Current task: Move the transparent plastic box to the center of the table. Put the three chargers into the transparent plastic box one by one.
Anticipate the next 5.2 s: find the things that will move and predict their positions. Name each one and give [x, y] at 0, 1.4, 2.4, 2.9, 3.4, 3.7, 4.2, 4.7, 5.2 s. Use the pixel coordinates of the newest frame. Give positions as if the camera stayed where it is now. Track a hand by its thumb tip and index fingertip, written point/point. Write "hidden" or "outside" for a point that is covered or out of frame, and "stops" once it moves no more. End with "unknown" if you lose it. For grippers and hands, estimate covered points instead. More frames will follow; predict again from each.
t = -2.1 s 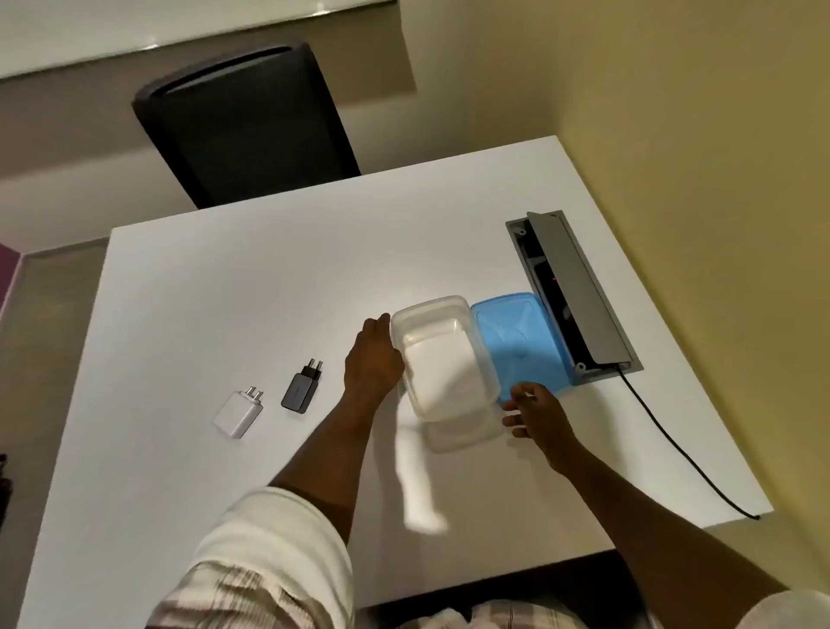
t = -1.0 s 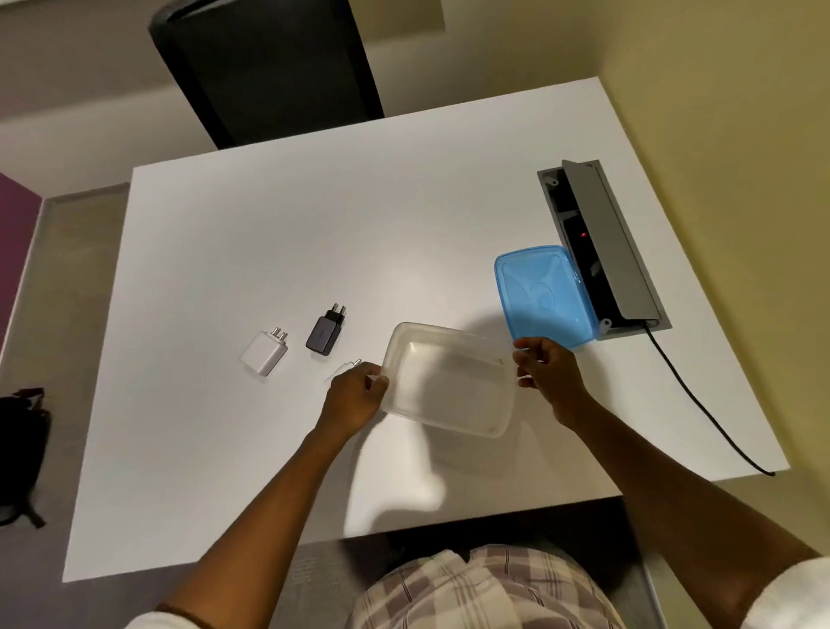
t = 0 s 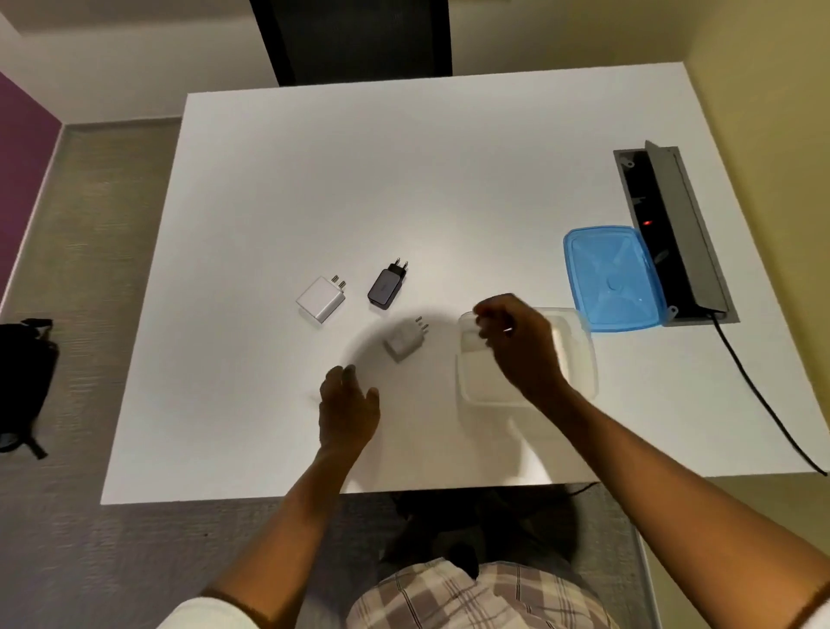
small white charger: [405, 337] [382, 348] [473, 358] [472, 354] stops
black charger: [386, 287] [386, 287] [386, 287] [386, 287] [386, 287] [383, 286] [378, 294] [384, 316] [488, 320]
right hand: [477, 326]/[467, 320] [377, 364]/[388, 325] [467, 381]/[477, 344] [472, 366]/[482, 334] [387, 303]/[404, 276] [366, 299]/[396, 272] [372, 313]/[384, 278] [375, 341]/[388, 292] [469, 349]/[492, 295]

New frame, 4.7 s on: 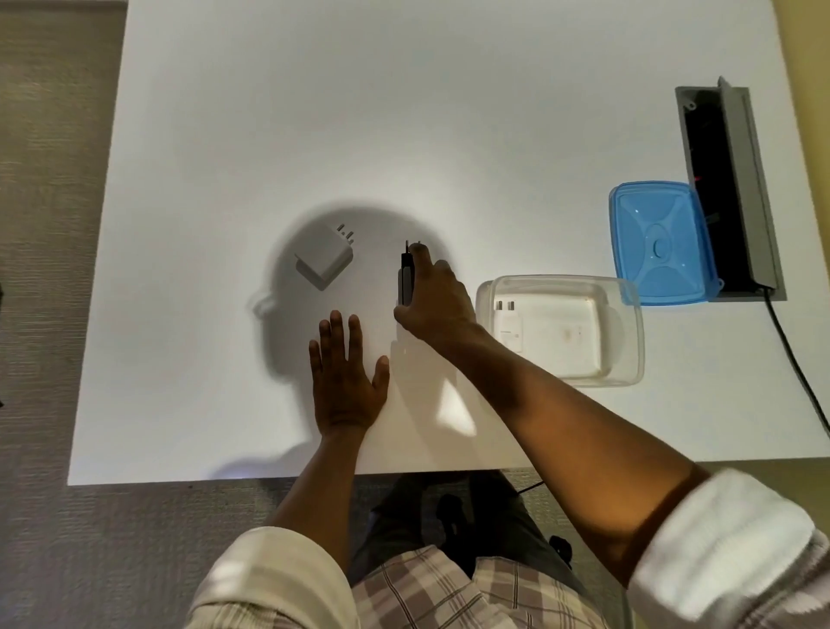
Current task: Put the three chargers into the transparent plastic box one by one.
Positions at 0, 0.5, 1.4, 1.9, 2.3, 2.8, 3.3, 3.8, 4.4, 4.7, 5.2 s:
black charger: [407, 279] [539, 292] [540, 326] stops
large white charger: [324, 253] [324, 253] [324, 253] [324, 253] [324, 253] [324, 253] [307, 255] [321, 253] [351, 269] [409, 274] [570, 317]
right hand: [397, 309]/[414, 250] [517, 327]/[549, 263] [527, 356]/[544, 300] [522, 357]/[540, 298] [519, 307]/[546, 253] [329, 289]/[354, 240] [318, 278]/[323, 224] [327, 282]/[319, 232] [346, 294]/[350, 248] [403, 301]/[414, 247] [550, 340]/[581, 293]

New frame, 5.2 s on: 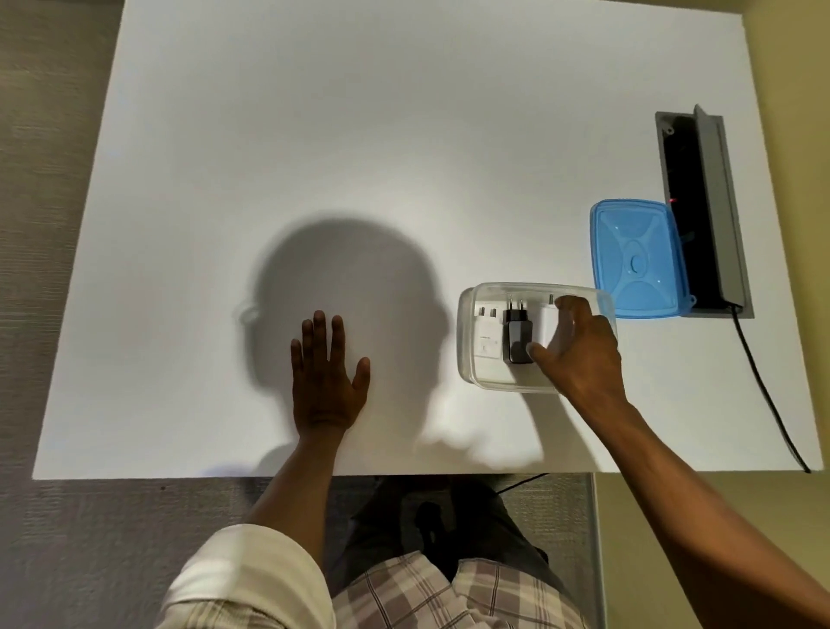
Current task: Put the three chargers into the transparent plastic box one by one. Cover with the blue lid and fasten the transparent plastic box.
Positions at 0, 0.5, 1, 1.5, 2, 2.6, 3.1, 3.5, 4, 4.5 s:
blue plastic lid: [639, 258] [639, 258] [639, 258] [639, 258] [639, 258] [639, 258] [641, 265] [644, 251] [645, 227] [607, 296]
large white charger: [549, 326] [550, 337] [544, 335] [550, 336] [554, 344] stops
left hand: [360, 360]/[330, 321] [360, 359]/[330, 322] [360, 360]/[331, 321] [379, 357]/[347, 311] [485, 276]/[463, 237] [590, 237]/[572, 225] [615, 216]/[602, 205] [620, 199]/[594, 197] [584, 167]/[567, 195] [532, 259]/[527, 264]
right hand: [528, 347]/[559, 303] [534, 359]/[560, 319] [537, 356]/[558, 324] [557, 353]/[568, 321] [640, 318]/[665, 296] [682, 321]/[714, 305] [681, 313]/[686, 309] [696, 296]/[698, 290] [735, 266]/[714, 271] [690, 329]/[692, 326]

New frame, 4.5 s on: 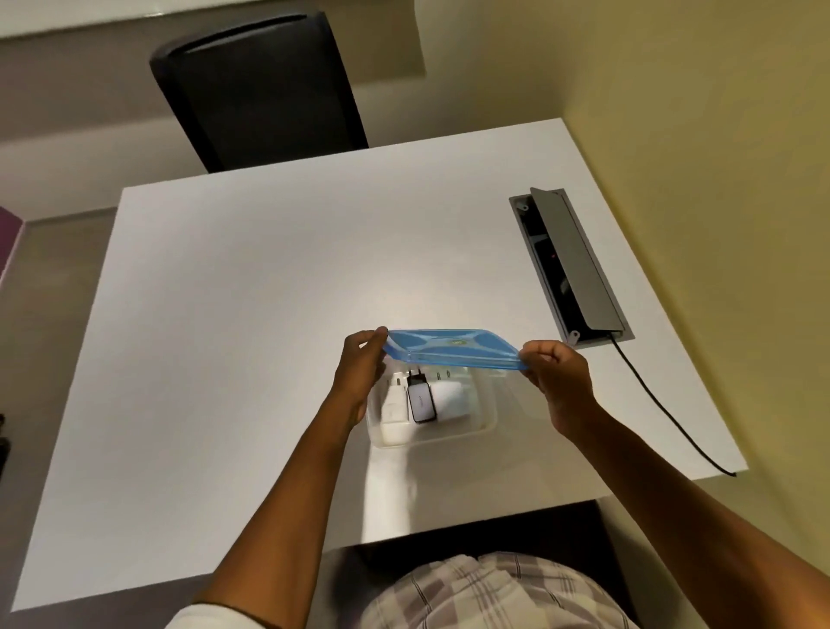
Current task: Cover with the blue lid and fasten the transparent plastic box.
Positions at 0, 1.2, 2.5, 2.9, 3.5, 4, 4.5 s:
blue plastic lid: [454, 349] [427, 392] stops
left hand: [381, 334]/[384, 338] [390, 399]/[359, 371] [394, 394]/[361, 367] [399, 392]/[362, 365] [381, 386]/[357, 363] [383, 391]/[356, 368] [386, 389]/[370, 354]
right hand: [519, 361]/[519, 358] [483, 398]/[494, 380] [483, 411]/[491, 387] [483, 417]/[490, 388] [485, 410]/[487, 379] [484, 408]/[485, 377] [463, 384]/[474, 344]

